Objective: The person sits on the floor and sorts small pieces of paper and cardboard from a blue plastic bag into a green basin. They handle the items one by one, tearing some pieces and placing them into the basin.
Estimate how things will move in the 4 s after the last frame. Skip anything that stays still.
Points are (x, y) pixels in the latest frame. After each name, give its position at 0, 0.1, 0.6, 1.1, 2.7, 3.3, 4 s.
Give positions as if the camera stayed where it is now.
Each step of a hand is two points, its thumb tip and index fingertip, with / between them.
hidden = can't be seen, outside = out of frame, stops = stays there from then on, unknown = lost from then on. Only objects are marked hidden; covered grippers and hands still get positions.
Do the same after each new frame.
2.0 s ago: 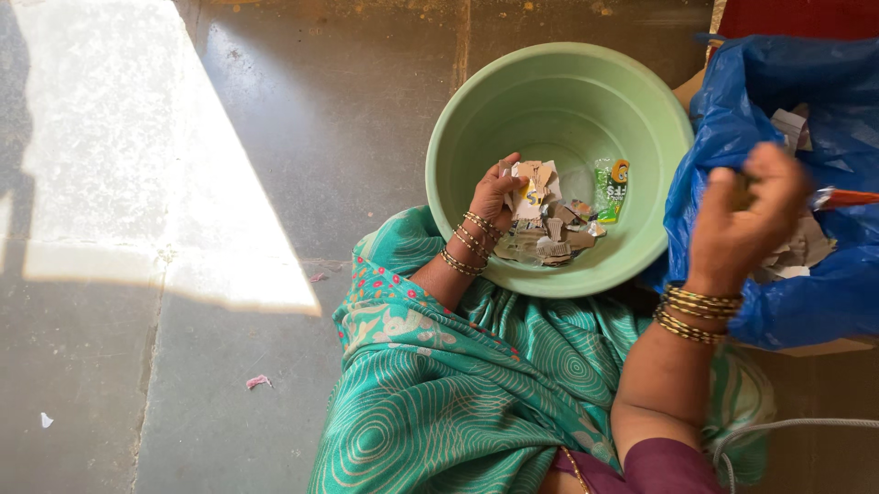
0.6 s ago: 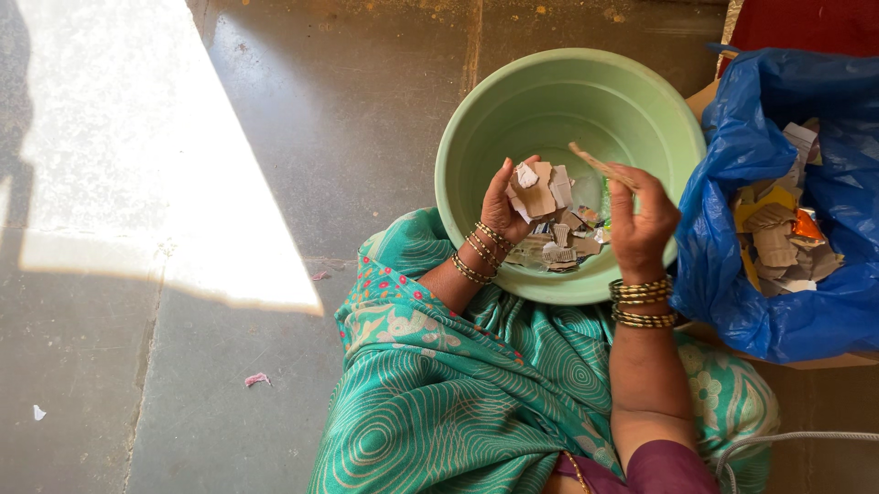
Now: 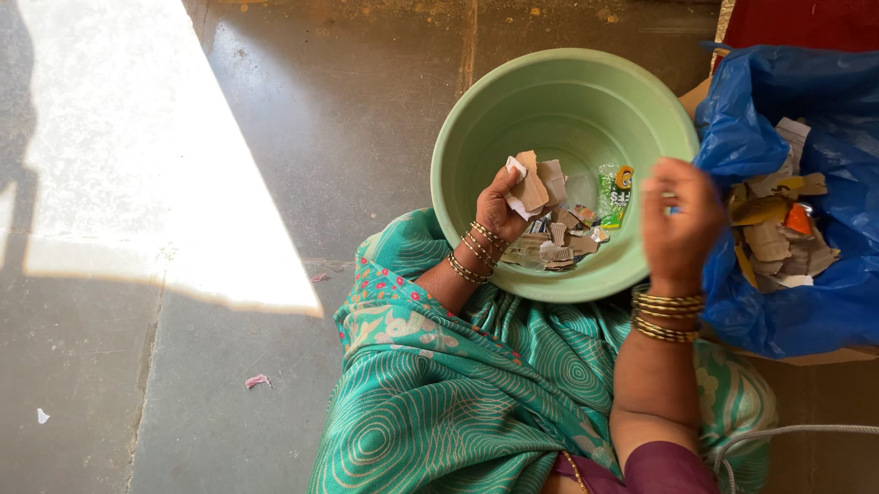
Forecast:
grey-brown cardboard scrap: (552, 180) (550, 180) (550, 176) (620, 160) hidden hidden hidden
tan cardboard piece: (530, 181) (526, 180) (527, 177) (521, 175) (828, 182) (753, 212) hidden
white lined paper scrap: hidden hidden hidden hidden (530, 205) (537, 193) (546, 196)
left hand: (514, 169)/(525, 156) (511, 169)/(523, 158) (509, 165)/(525, 154) (503, 165)/(525, 153) (503, 165)/(528, 160) (534, 204)/(539, 161) (532, 202)/(538, 162)
right hand: (650, 182)/(665, 163) (592, 198)/(607, 168) (555, 201)/(579, 159) (622, 182)/(647, 153) (807, 198)/(873, 190) (552, 200)/(557, 173) (769, 191)/(809, 176)

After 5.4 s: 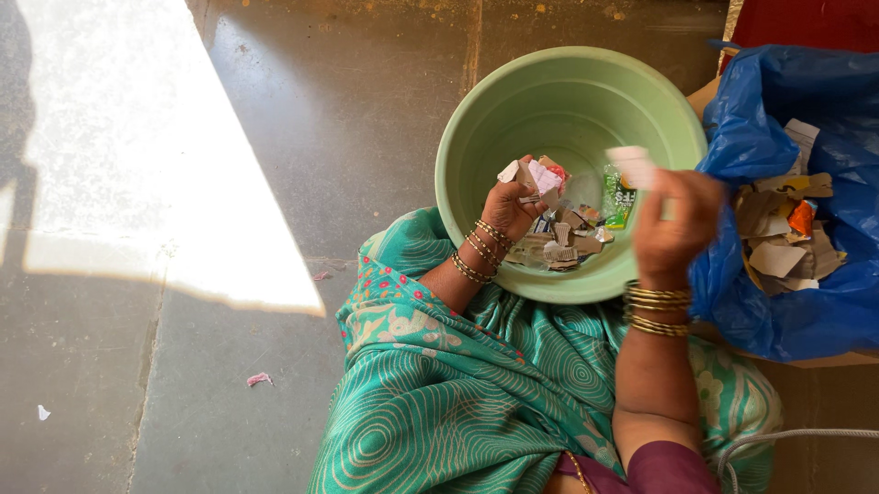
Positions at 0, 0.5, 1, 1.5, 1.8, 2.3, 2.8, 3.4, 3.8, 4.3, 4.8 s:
handful of cardboard and paper scraps: (536, 178) (539, 183) (535, 181) (533, 186) (538, 183) (533, 187) (537, 187) (551, 193) (682, 174) hidden hidden
white lined paper scrap: (633, 167) (791, 258) stops
small brown cardboard square: hidden (558, 179) (582, 173) hidden hidden hidden hidden hidden hidden hidden hidden
red and white wrapper scrap: (548, 176) (543, 185) (551, 186) (546, 186) (552, 183) (562, 187) (646, 205) (770, 231) stops
left hand: (528, 188)/(532, 156) (539, 191)/(539, 160) (540, 197)/(544, 162) (519, 170)/(532, 162) (515, 166)/(535, 164) (514, 167)/(539, 166) (526, 171)/(547, 168) (534, 175)/(553, 184) (520, 165)/(542, 162) (513, 159)/(482, 124) (505, 155)/(478, 132)
right hand: (667, 178)/(668, 173) (650, 176)/(657, 165) (601, 184)/(609, 164) (643, 176)/(649, 167) (546, 194)/(561, 168) (565, 192)/(577, 164) (739, 188)/(776, 176) (557, 205)/(563, 184) (697, 198)/(700, 184) (568, 216)/(578, 191) (554, 224)/(583, 211)

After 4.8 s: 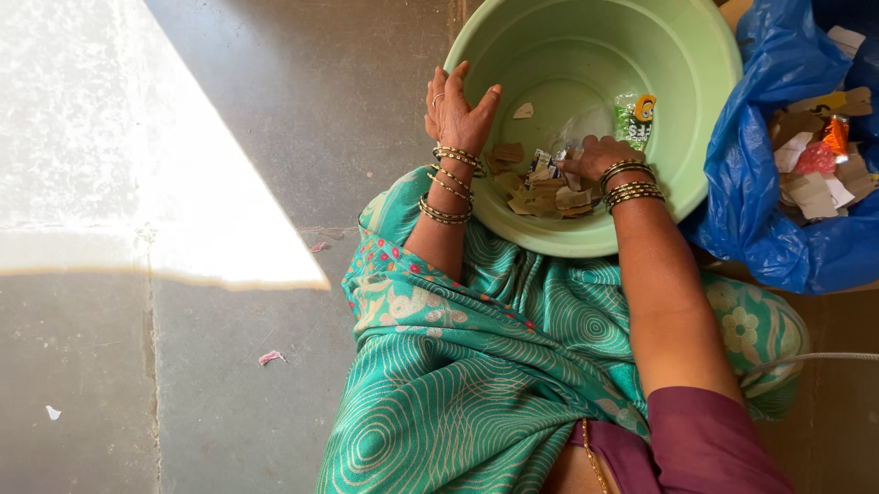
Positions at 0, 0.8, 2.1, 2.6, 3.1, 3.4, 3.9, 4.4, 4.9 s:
green plastic basin: (591, 113) (586, 102) (583, 91) (577, 88) (579, 89) (579, 88) (575, 86) (571, 87) (581, 98)
handful of mixed wrappers and cardboard: (552, 188) (516, 177) (516, 146) (519, 184) (516, 183) (521, 190) (520, 189) (512, 190) (522, 186)
left hand: (497, 93)/(463, 66) (503, 93)/(470, 67) (507, 96)/(474, 68) stops
right hand: (557, 167)/(589, 148) (503, 202)/(511, 176) (518, 153)/(524, 126) (508, 196)/(498, 159) (500, 197)/(486, 160) (505, 201)/(494, 179) (505, 195)/(488, 181) (496, 209)/(476, 173) (518, 191)/(496, 180)

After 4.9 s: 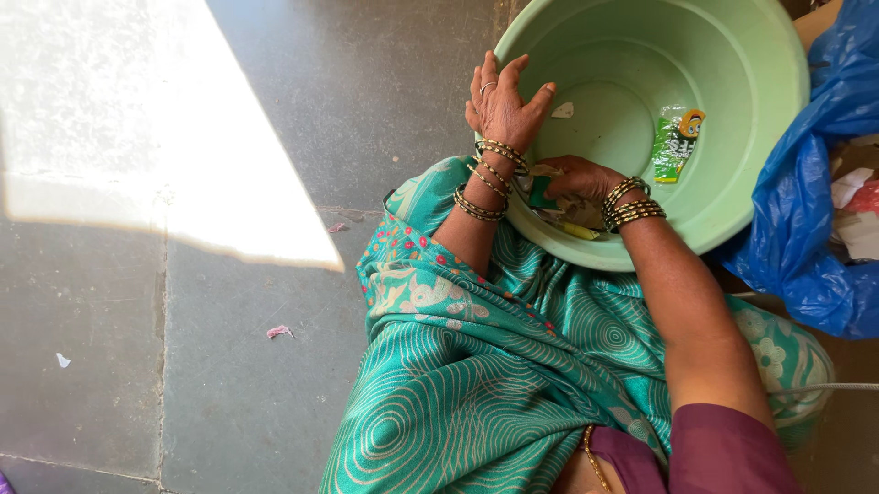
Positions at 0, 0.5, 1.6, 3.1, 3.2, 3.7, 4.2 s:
green plastic basin: (643, 113) (615, 161) stops
handful of mixed wrappers and cardboard: (552, 189) (613, 140) (608, 114) (589, 155) (590, 149) (573, 148) (572, 147)
blue and white printed wrapper: hidden (593, 129) (611, 119) outside outside outside outside
crumpled beige paper: hidden hidden hidden (579, 141) (578, 136) (561, 131) (563, 126)
left hand: (551, 92)/(522, 60) (573, 102)/(550, 78) (598, 119)/(618, 123) (575, 117)/(606, 122) (571, 114)/(602, 117) (549, 113)/(585, 110) (547, 108)/(583, 100)
right hand: (548, 195)/(525, 180) (634, 153)/(618, 118) (589, 164)/(624, 119) outside outside (588, 199)/(610, 159) (602, 165)/(605, 150)

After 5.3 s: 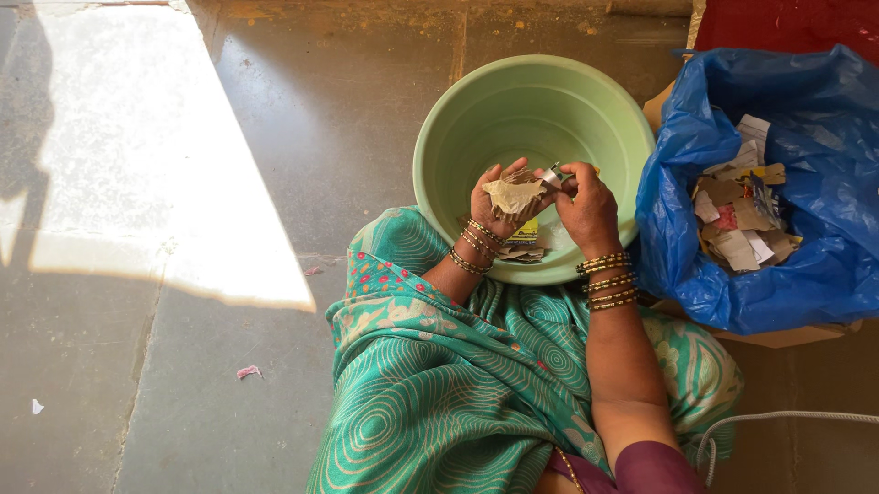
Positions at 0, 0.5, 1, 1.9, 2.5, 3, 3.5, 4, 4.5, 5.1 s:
crumpled beige paper: (511, 195) (503, 188) (510, 198) (513, 184) (512, 176) (514, 174) (507, 168) (532, 181) (532, 194) (534, 198)
left hand: (496, 165)/(524, 160) (488, 165)/(512, 157) (502, 167)/(532, 165) (492, 165)/(515, 161) (514, 168)/(529, 166) (498, 171)/(524, 167) (491, 168)/(515, 159) (510, 172)/(530, 166) (528, 184)/(539, 179) (524, 192)/(537, 166)
right hand: (559, 191)/(566, 166) (656, 169)/(669, 150) (576, 194)/(567, 166) (673, 164)/(673, 151) (524, 219)/(527, 175) (534, 211)/(543, 163) (539, 210)/(537, 188) (705, 172)/(721, 155) (544, 205)/(549, 177) (547, 203)/(553, 186)

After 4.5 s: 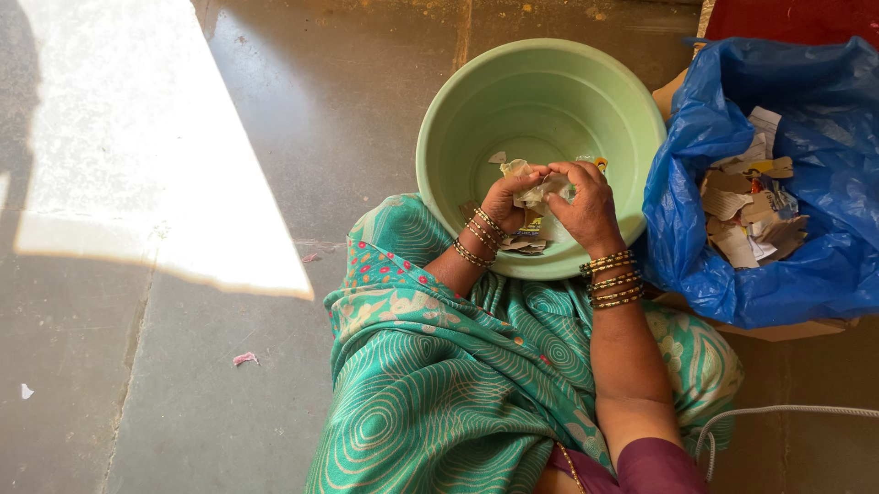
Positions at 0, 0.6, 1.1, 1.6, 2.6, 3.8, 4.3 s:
crumpled beige paper: (538, 185) (540, 189) (547, 190) (538, 194) (539, 181) (754, 161) (754, 161)
corrugated cardboard scrap: hidden hidden hidden hidden hidden (541, 191) (617, 168)
left hand: (533, 174)/(544, 169) (529, 183)/(542, 156) (534, 191)/(547, 164) (528, 188)/(538, 164) (521, 162)/(536, 163) (514, 169)/(521, 160) (514, 176)/(517, 156)
right hand: (550, 196)/(556, 168) (553, 194)/(559, 177) (566, 194)/(561, 173) (609, 165)/(608, 150) (552, 193)/(555, 173) (577, 187)/(590, 167) (631, 169)/(639, 151)

